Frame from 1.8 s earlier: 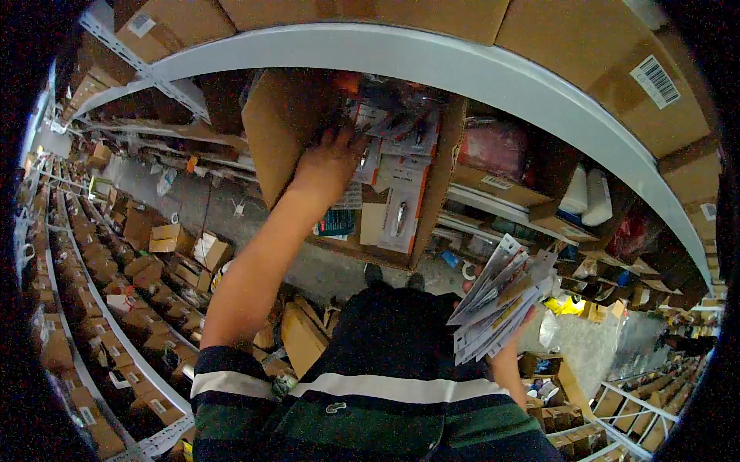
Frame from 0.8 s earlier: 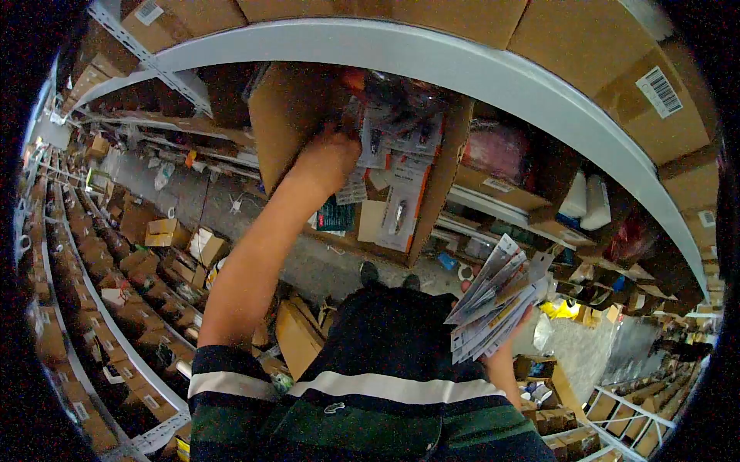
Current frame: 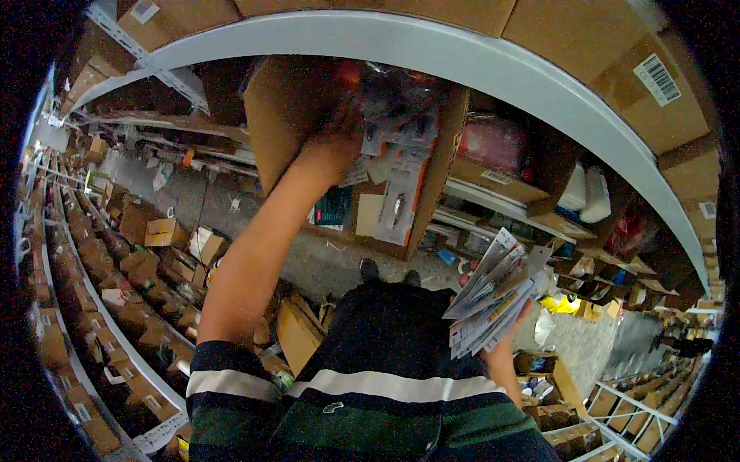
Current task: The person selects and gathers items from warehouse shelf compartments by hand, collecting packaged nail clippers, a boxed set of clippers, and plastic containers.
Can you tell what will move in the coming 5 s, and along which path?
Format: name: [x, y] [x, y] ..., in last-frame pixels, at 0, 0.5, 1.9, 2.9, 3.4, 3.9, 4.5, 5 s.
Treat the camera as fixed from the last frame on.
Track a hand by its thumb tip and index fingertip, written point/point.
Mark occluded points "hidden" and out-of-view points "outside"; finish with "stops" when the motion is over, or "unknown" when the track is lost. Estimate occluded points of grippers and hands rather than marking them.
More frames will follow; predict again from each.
bunch of carded nail clippers: [495, 297] [493, 296] [495, 301] [493, 304] [482, 299] [517, 297] [482, 298] [454, 307]
left hand: [342, 142]/[356, 117] [332, 152]/[347, 121] [379, 78]/[388, 57] [372, 65]/[377, 51] [370, 76]/[378, 56] [492, 353]/[502, 256] [484, 327]/[491, 293] [444, 335]/[464, 301]
right hand: [536, 298]/[492, 259] [532, 303]/[494, 262] [534, 300]/[508, 269] [532, 313]/[504, 268] [513, 305]/[485, 277] [541, 311]/[515, 274] [529, 316]/[532, 271] [572, 214]/[584, 160]

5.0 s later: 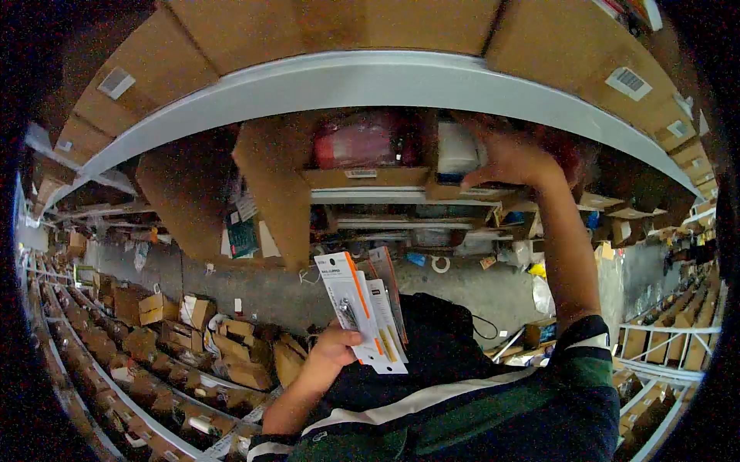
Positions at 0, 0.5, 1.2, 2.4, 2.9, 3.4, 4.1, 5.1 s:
bunch of carded nail clippers: [364, 312] [328, 318] [289, 309] [288, 311] [271, 312] [172, 315] [178, 298] hidden
pair of white plastic containers: [462, 149] [394, 170] [328, 147] stops
blue box of nail clippers: [451, 178] [451, 178] [451, 178] [476, 154] [510, 152] [299, 331] [239, 235] [240, 237]
left hand: [356, 341]/[378, 303] [318, 360]/[343, 307] [267, 352]/[305, 313] [282, 359]/[281, 319] [257, 322]/[282, 294] [172, 306]/[192, 278] [174, 287]/[186, 265] unknown
right hand: [472, 177]/[463, 114] [426, 210]/[401, 128] [329, 175]/[321, 127] [468, 158]/[479, 111] [534, 130]/[551, 110] [285, 322]/[329, 267] [236, 233]/[252, 202] [364, 249]/[366, 231]

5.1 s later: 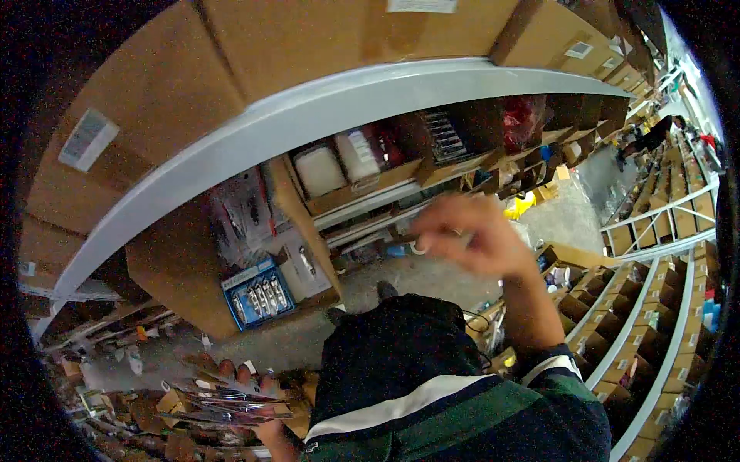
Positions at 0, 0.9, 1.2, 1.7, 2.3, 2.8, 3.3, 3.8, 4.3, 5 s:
bunch of carded nail clippers: hidden hidden hidden [261, 409] [263, 401] [262, 402] [273, 402] [288, 417] [290, 418] [256, 410]
loose silver nail clipper: hidden hidden hidden hidden hidden [411, 167] [443, 264] [424, 271] [414, 277] [237, 304]
right hand: [429, 244]/[421, 228] [377, 133]/[366, 122] [371, 137]/[359, 118] [368, 120]/[359, 106] [387, 108]/[383, 93] [427, 168]/[424, 152] [438, 268]/[430, 259] [433, 271]/[404, 258] [423, 268]/[416, 252] [241, 305]/[239, 297]

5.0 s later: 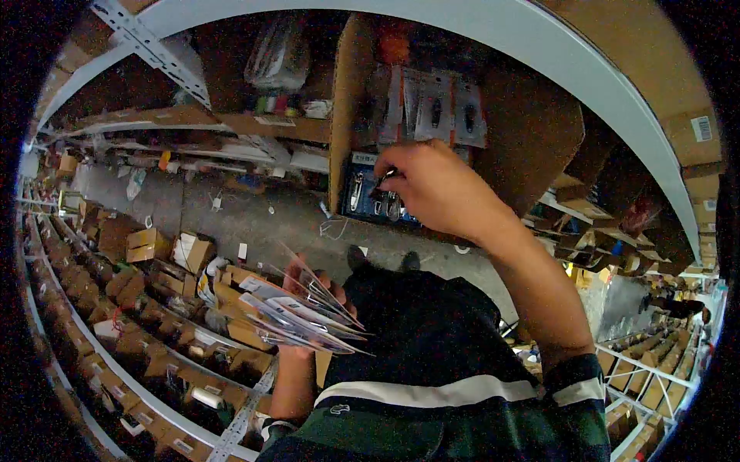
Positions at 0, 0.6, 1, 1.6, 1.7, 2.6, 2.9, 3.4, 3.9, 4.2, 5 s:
bunch of carded nail clippers: [301, 312] [291, 284] [299, 284] [298, 279] [297, 279] [297, 274] [296, 265] [301, 255] [303, 250] [304, 251] [294, 260]
loose silver nail clipper: [383, 182] [378, 190] [376, 190] hidden hidden [374, 191] [376, 189] hidden hidden hidden [370, 192]
left hand: [278, 292]/[297, 254] [281, 321]/[298, 229] [283, 284]/[308, 230] [279, 258]/[308, 223] [280, 256]/[309, 221] [279, 256]/[306, 218] [288, 286]/[307, 227] [289, 269]/[312, 226] [293, 273]/[319, 224] [287, 268]/[310, 230] [286, 305]/[300, 239]
right hand: [391, 187]/[389, 177] [397, 190]/[387, 175] [394, 199]/[380, 190] [376, 193]/[374, 194] [377, 195]/[375, 194] [402, 188]/[397, 176] [381, 201]/[388, 181] [386, 203]/[392, 189] [386, 211]/[393, 203] [387, 209]/[386, 195] [415, 292]/[407, 265]

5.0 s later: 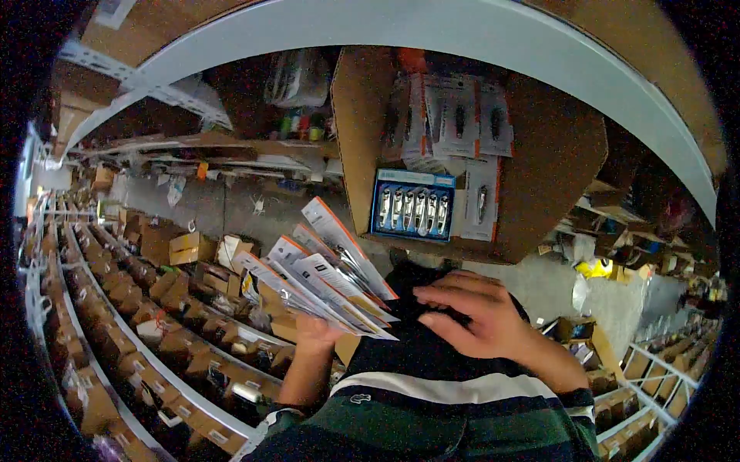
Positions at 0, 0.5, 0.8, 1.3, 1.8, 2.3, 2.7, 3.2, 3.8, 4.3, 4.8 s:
bunch of carded nail clippers: [321, 281] [375, 309] [365, 317] [325, 284] [309, 281] [344, 297] [383, 336] [356, 305] [368, 310] [362, 307] [369, 305]
blue box of nail clippers: hidden hidden hidden hidden [637, 189] [637, 189] [634, 195] [645, 190] [665, 208] [648, 187] [661, 198]
single carded nail clipper: [349, 248] [403, 273] [453, 211] [469, 176] [489, 205] stops
left hand: [313, 324]/[328, 259] [368, 358]/[376, 293] [359, 356]/[385, 285] [309, 322]/[348, 260] [290, 302]/[313, 259] [329, 329]/[351, 267] [352, 368]/[379, 305] [340, 341]/[347, 270] [338, 343]/[367, 274] [335, 340]/[357, 281] [343, 342]/[370, 276]
right hand: [430, 317]/[423, 292] [457, 309]/[459, 301] [488, 258]/[486, 257] [414, 140]/[415, 132] [518, 380]/[509, 356] [622, 176]/[626, 156] [623, 172]/[628, 151] [646, 177]/[655, 161] [679, 222]/[687, 211] [658, 195]/[667, 182] [669, 201]/[676, 193]

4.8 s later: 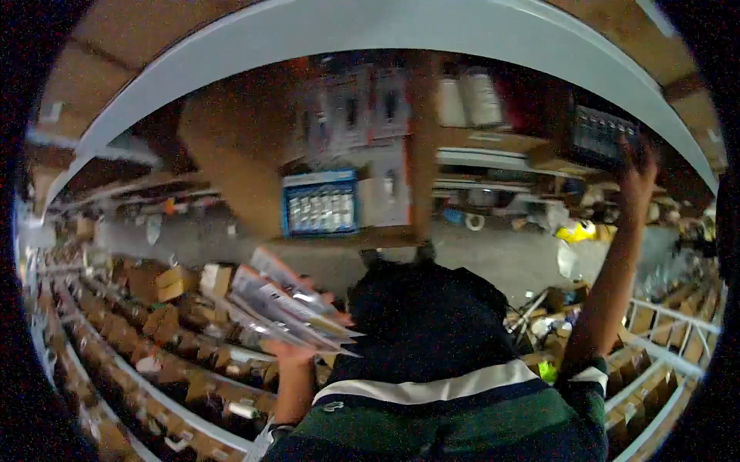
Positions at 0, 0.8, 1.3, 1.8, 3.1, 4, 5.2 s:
bunch of carded nail clippers: [287, 306] [301, 319] [310, 333] [332, 340] [345, 379] [227, 327] [227, 338]
blue box of nail clippers: [604, 136] [590, 231] [559, 247] [550, 246] [362, 339] [260, 293] [240, 286]
left hand: [267, 342]/[285, 279] [282, 340]/[289, 280] [302, 366]/[303, 307] [338, 379]/[336, 320] [345, 417]/[352, 354] [217, 310]/[238, 299] [217, 327]/[249, 293]
right hand: [622, 140]/[630, 130] [576, 243]/[581, 209] [546, 259]/[553, 219] [544, 251]/[544, 224] [401, 354]/[389, 305] [329, 203]/[330, 172] [279, 302]/[258, 281]

